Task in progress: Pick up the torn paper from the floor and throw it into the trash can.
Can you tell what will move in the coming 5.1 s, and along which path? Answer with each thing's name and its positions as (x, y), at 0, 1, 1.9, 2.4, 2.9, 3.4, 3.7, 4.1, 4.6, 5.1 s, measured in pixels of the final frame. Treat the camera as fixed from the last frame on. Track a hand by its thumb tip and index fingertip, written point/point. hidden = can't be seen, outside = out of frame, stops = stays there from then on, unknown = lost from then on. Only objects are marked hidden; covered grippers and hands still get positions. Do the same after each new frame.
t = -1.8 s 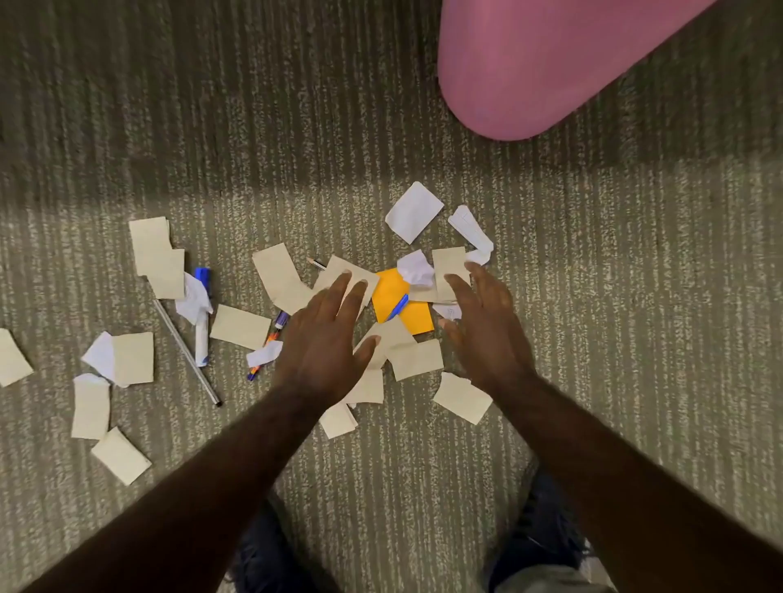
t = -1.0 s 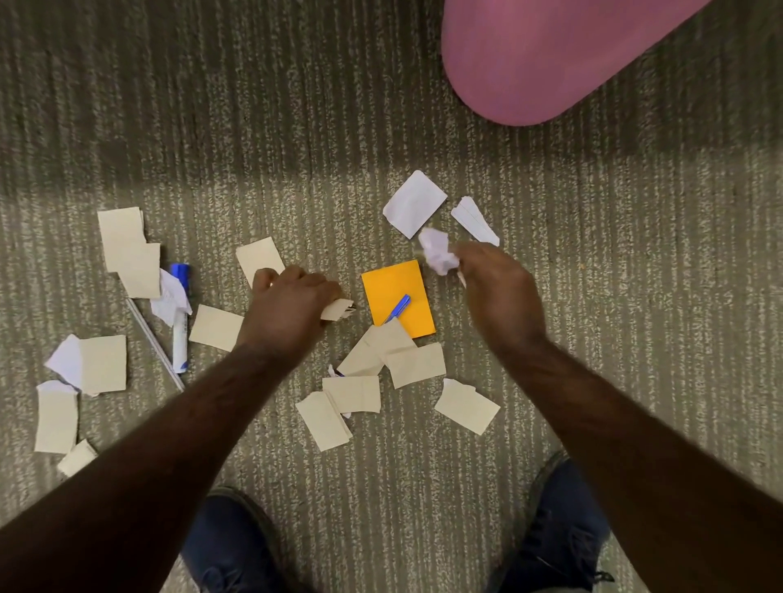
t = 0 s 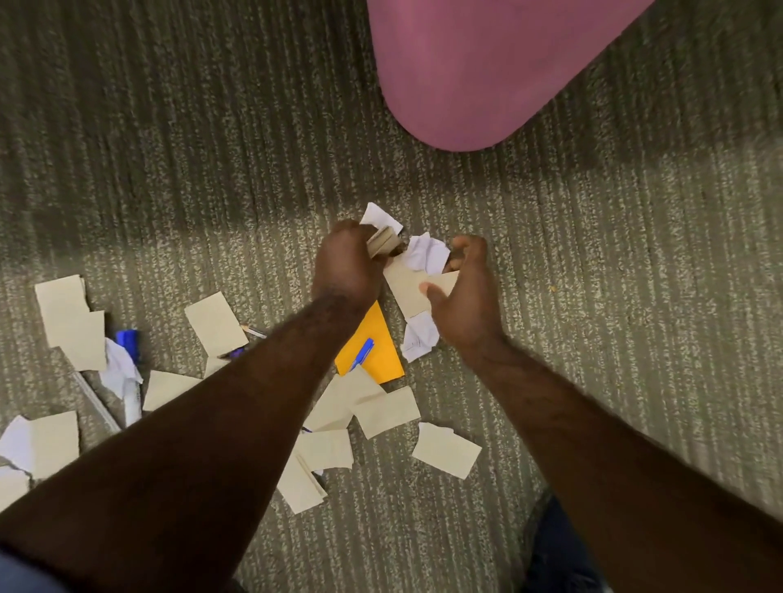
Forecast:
bunch of torn paper scraps: (382, 238) (355, 395) (318, 404) (279, 367) outside outside outside hidden hidden hidden
bunch of torn paper scraps: (418, 290) (413, 364) (387, 393) (456, 364) outside outside outside hidden hidden hidden
crumpled white paper scrap: (426, 253) (391, 362) (365, 409) (343, 319) stops
bunch of torn paper scraps: (318, 456) (318, 456) (318, 456) (318, 456) (318, 456) (318, 456) (318, 456) (318, 456) (327, 459) (347, 456)
bunch of torn paper scraps: (447, 450) (447, 450) (447, 450) (447, 450) (447, 450) (447, 450) (447, 450) (438, 441) (382, 387) (398, 374)
left hand: (378, 257)/(375, 240) (353, 432)/(342, 416) (319, 423)/(295, 394) (279, 368)/(252, 347) unknown
right hand: (424, 287)/(449, 246) (413, 373)/(412, 357) (391, 416)/(386, 409) (461, 376)/(470, 384) unknown

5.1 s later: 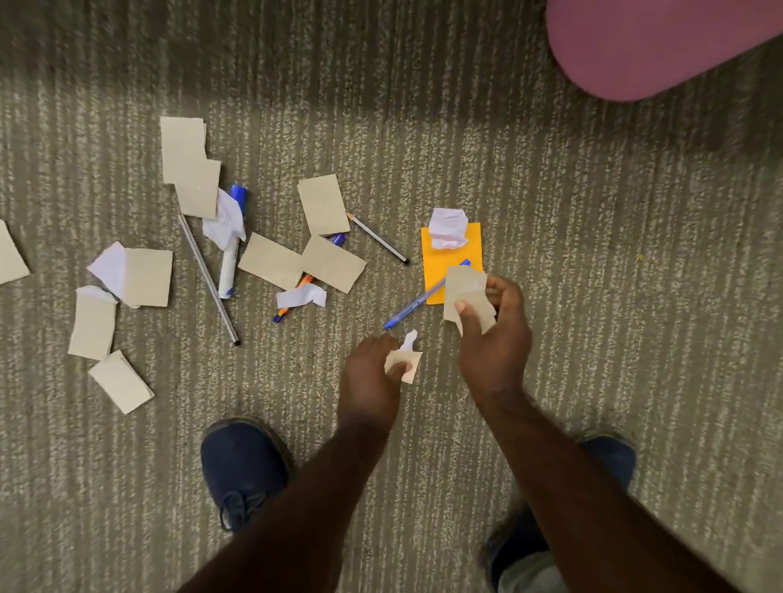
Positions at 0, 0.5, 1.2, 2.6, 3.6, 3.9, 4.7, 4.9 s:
bunch of torn paper scraps: (403, 363) (345, 288) (305, 265) (280, 165) outside outside hidden hidden
bunch of torn paper scraps: (470, 302) (432, 223) (342, 215) (534, 114) outside outside hidden hidden
bunch of white and beige paper scraps: (301, 297) (301, 297) (301, 297) (301, 297) (301, 297) (301, 297) (301, 297) (275, 361)
left hand: (405, 358)/(400, 347) (337, 291)/(324, 231) (274, 249)/(263, 241) unknown
right hand: (462, 300)/(484, 277) (424, 238)/(433, 223) (323, 222)/(323, 172) unknown

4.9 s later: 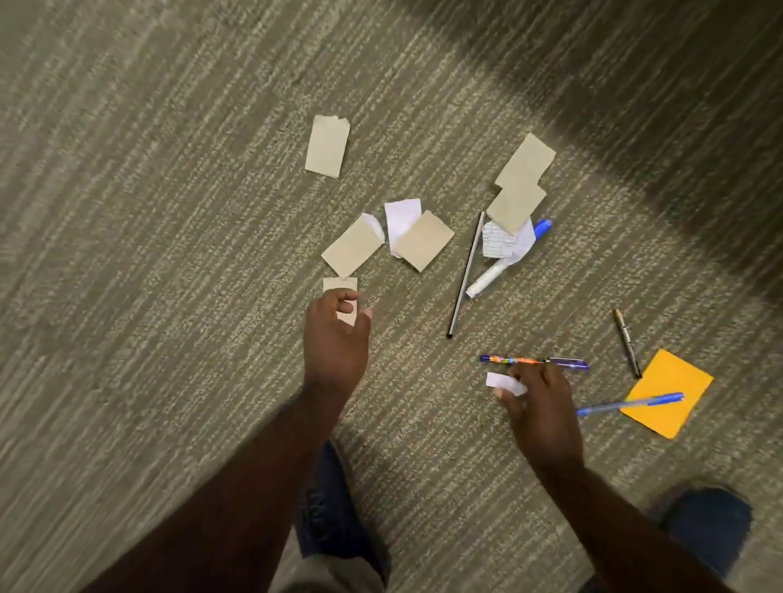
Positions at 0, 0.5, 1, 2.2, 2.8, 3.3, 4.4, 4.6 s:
bunch of torn paper scraps: (341, 298) (342, 296) (395, 237) (403, 235) (345, 159) (482, 209) hidden hidden
bunch of white and beige paper scraps: (505, 384) (502, 285) (497, 238) (521, 153) (471, 200) (664, 233) outside hidden
left hand: (365, 312)/(357, 299) (355, 301)/(326, 296) (410, 253)/(393, 243) (410, 248)/(378, 211) (360, 162)/(327, 159) (517, 214)/(494, 211) unknown
right hand: (496, 385)/(506, 380) (489, 278)/(499, 279) (495, 231)/(503, 228) (510, 167)/(540, 142) (457, 208)/(470, 189) (664, 244)/(682, 226) unknown

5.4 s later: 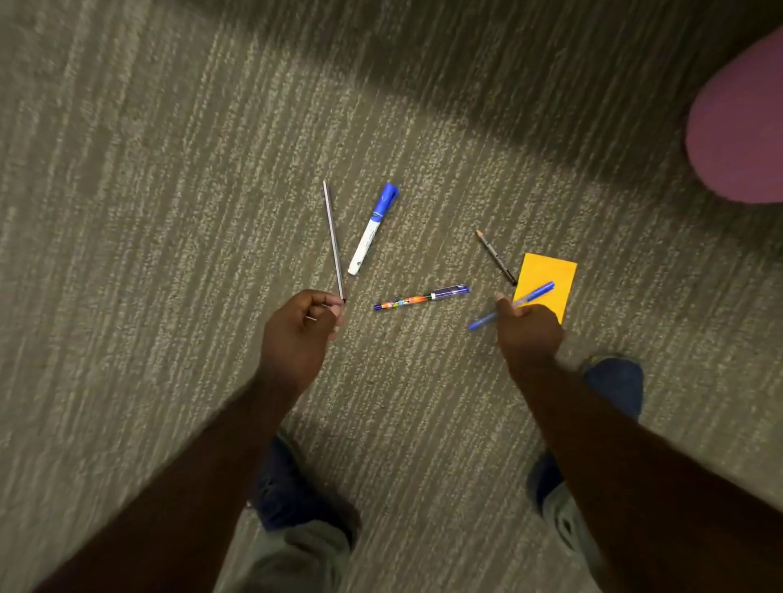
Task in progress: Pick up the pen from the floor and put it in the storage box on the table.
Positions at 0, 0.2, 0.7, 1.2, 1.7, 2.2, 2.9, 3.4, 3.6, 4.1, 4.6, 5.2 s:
blue ballpoint pen: (511, 306) (508, 300) (453, 287) (529, 283) (601, 262) outside hidden hidden hidden hidden hidden hidden
orange patterned pen with dark blue cap: (422, 298) (422, 298) (421, 295) (523, 285) (603, 256) outside hidden hidden hidden hidden hidden hidden
long gray pencil: (334, 242) (334, 242) (334, 239) (370, 205) (470, 250) (490, 70) hidden hidden hidden hidden hidden hidden
short gray pencil: (495, 257) (495, 257) (495, 257) (495, 257) (498, 259) (566, 36) hidden hidden hidden hidden hidden hidden
left hand: (331, 308)/(342, 304) (326, 303)/(329, 301) (333, 229)/(324, 234) (374, 228)/(376, 226) (488, 254)/(494, 245) (554, 40)/(560, 15) unknown
right hand: (505, 294)/(514, 320) (508, 291)/(510, 310) (423, 278)/(438, 304) (509, 279)/(504, 285) (594, 254)/(583, 267) outside unknown

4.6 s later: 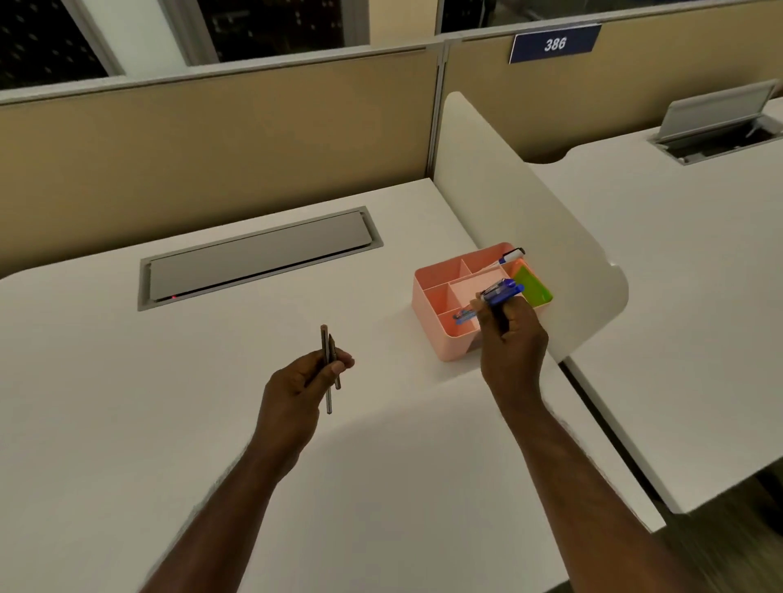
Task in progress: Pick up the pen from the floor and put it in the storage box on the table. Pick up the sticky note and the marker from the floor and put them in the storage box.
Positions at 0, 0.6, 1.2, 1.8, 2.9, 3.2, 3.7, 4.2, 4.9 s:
blue ballpoint pen: (487, 303) (472, 323) stops
orange patterned pen with dark blue cap: (489, 296) (467, 316) stops
long gray pencil: (327, 369) (324, 386) (348, 389) (473, 273) (449, 290) (463, 301) stops
short gray pencil: (334, 362) (331, 379) (357, 379) (470, 264) (444, 297) (445, 306) hidden hidden hidden
left hand: (337, 364)/(349, 358) (334, 383)/(346, 375) (352, 391)/(352, 355) (315, 441)/(270, 388) (312, 445)/(271, 391) (312, 446)/(272, 391) (298, 515)/(285, 433) outside outside
right hand: (479, 304)/(485, 299) (457, 331)/(479, 309) (340, 377)/(340, 362) (477, 268)/(481, 257) (450, 283)/(448, 275) (461, 281)/(465, 246) (392, 540)/(419, 484) outside outside

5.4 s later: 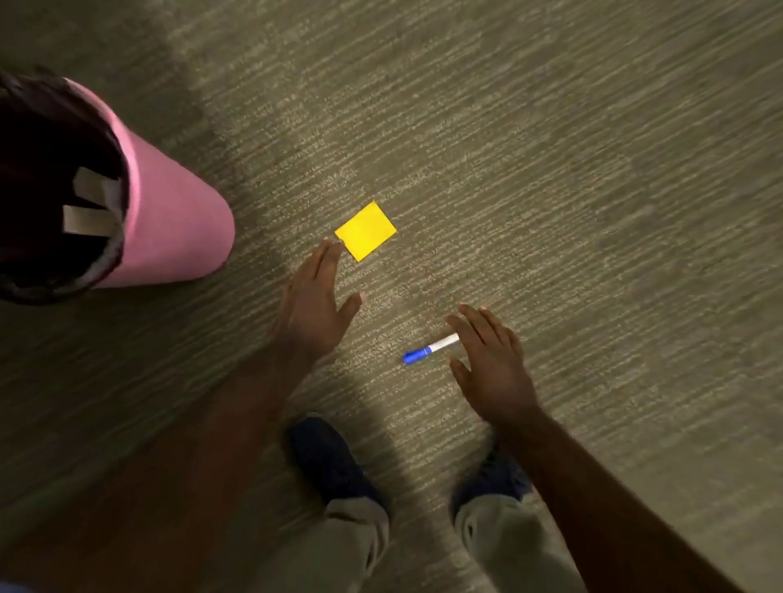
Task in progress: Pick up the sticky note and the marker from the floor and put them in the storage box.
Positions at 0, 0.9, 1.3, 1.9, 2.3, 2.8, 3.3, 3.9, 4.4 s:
orange sticky note pad: (366, 231) (365, 235) (292, 228) hidden hidden hidden hidden hidden hidden
white marker with blue cap: (432, 348) (436, 318) (401, 256) hidden hidden hidden hidden hidden hidden
left hand: (360, 292)/(333, 243) (357, 244)/(342, 239) (281, 245)/(278, 248) unknown
right hand: (456, 360)/(450, 315) (449, 324)/(443, 310) (423, 273)/(412, 240) unknown

